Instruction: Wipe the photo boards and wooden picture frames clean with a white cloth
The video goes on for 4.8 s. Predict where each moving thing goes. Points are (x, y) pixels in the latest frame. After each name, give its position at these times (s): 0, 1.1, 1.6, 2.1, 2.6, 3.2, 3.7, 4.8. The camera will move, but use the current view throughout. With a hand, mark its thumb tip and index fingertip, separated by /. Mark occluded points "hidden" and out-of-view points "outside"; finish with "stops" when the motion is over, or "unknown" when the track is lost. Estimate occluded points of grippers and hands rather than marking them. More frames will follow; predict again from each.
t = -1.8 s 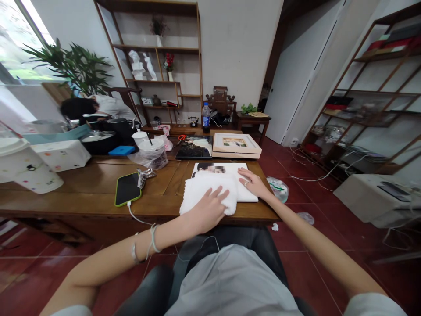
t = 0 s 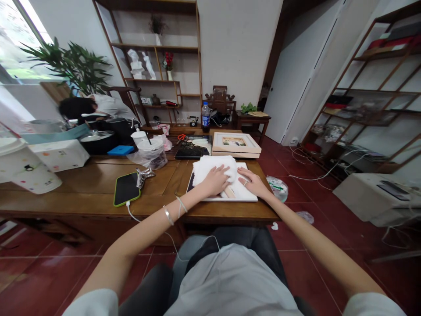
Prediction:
white cloth: (214, 170) (221, 186) (226, 166) (204, 166) (203, 198) (202, 167) (206, 200) (204, 190)
left hand: (230, 182)/(230, 179) (238, 200)/(238, 196) (239, 171)/(240, 171) (214, 175)/(217, 175) (209, 215)/(216, 217) (216, 180)/(214, 179) (220, 221)/(219, 218) (218, 208)/(216, 208)

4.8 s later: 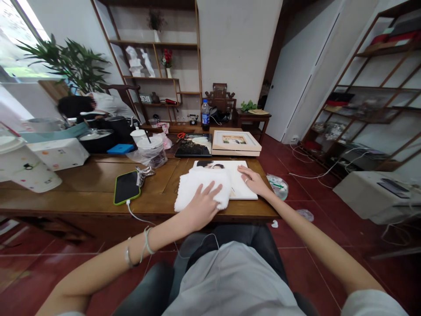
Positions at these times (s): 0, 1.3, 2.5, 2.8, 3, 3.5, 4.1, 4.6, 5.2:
white cloth: (204, 189) (217, 191) (227, 194) (219, 172) (222, 165) (230, 190) (208, 173) (211, 186) (176, 175)
left hand: (218, 206)/(217, 207) (234, 210)/(232, 208) (247, 215)/(244, 209) (237, 181)/(234, 180) (239, 174)/(236, 173) (249, 209)/(248, 203) (227, 183)/(225, 181) (228, 198)/(226, 196) (194, 183)/(191, 188)

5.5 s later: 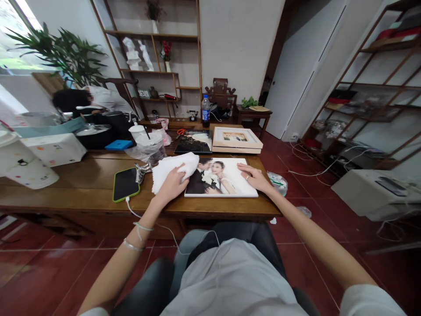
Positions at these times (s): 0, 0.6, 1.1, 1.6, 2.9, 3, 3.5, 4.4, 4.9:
white cloth: (174, 170) (172, 168) (168, 167) (168, 167) (193, 177) (193, 176) (188, 174) stops
white wedding photo board with gold stand: (221, 176) (221, 176) (223, 176) (233, 163) (234, 176) (233, 175) (226, 175) (221, 175) (221, 176)
left hand: (187, 178)/(185, 184) (187, 178)/(183, 181) (182, 174)/(180, 176) (180, 175)/(182, 177) (213, 202)/(204, 197) (212, 201)/(203, 196) (207, 198)/(197, 194) (201, 189)/(198, 193) (199, 188)/(197, 190)
right hand: (242, 173)/(236, 168) (192, 199)/(193, 178) (194, 187)/(182, 177) (227, 169)/(216, 154) (258, 176)/(262, 171) (255, 177)/(260, 171) (251, 184)/(256, 188) (244, 175)/(248, 174) (235, 172)/(233, 165)

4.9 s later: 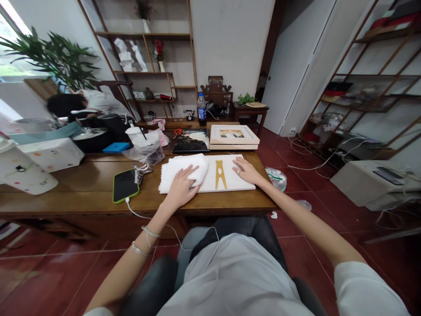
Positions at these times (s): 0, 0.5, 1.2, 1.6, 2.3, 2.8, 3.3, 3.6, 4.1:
white cloth: (184, 172) (179, 154) (193, 162) (195, 161) (194, 161) (193, 160) (193, 181) (193, 183) (197, 159)
left hand: (198, 185)/(196, 188) (182, 169)/(190, 164) (207, 172)/(203, 173) (204, 171)/(206, 171) (208, 169)/(206, 170) (207, 168)/(207, 167) (203, 196)/(206, 197) (203, 197)/(204, 199) (214, 166)/(212, 164)

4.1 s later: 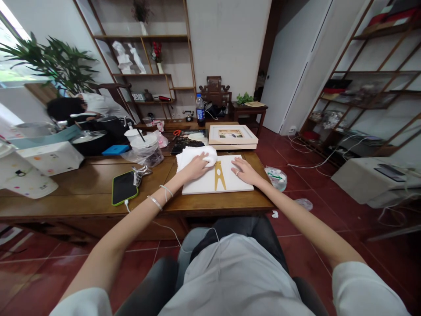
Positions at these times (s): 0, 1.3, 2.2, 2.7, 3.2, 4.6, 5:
white cloth: (196, 160) (207, 162) (215, 161) (224, 188) (215, 162) (213, 164) (213, 174)
left hand: (213, 166)/(211, 165) (223, 172)/(223, 171) (232, 168)/(232, 165) (242, 204)/(242, 197) (233, 165)/(232, 167) (230, 172)/(230, 170) (228, 186)/(230, 185)

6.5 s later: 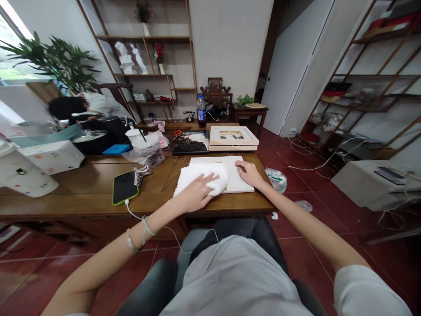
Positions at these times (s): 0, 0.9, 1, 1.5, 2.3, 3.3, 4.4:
white cloth: (201, 180) (190, 187) (188, 191) (190, 163) (186, 190) (193, 183) (215, 169)
left hand: (213, 194)/(213, 196) (201, 203)/(199, 207) (198, 208)/(196, 214) (205, 174)/(199, 175) (199, 206)/(195, 211) (208, 196)/(208, 198) (231, 177)/(231, 177)

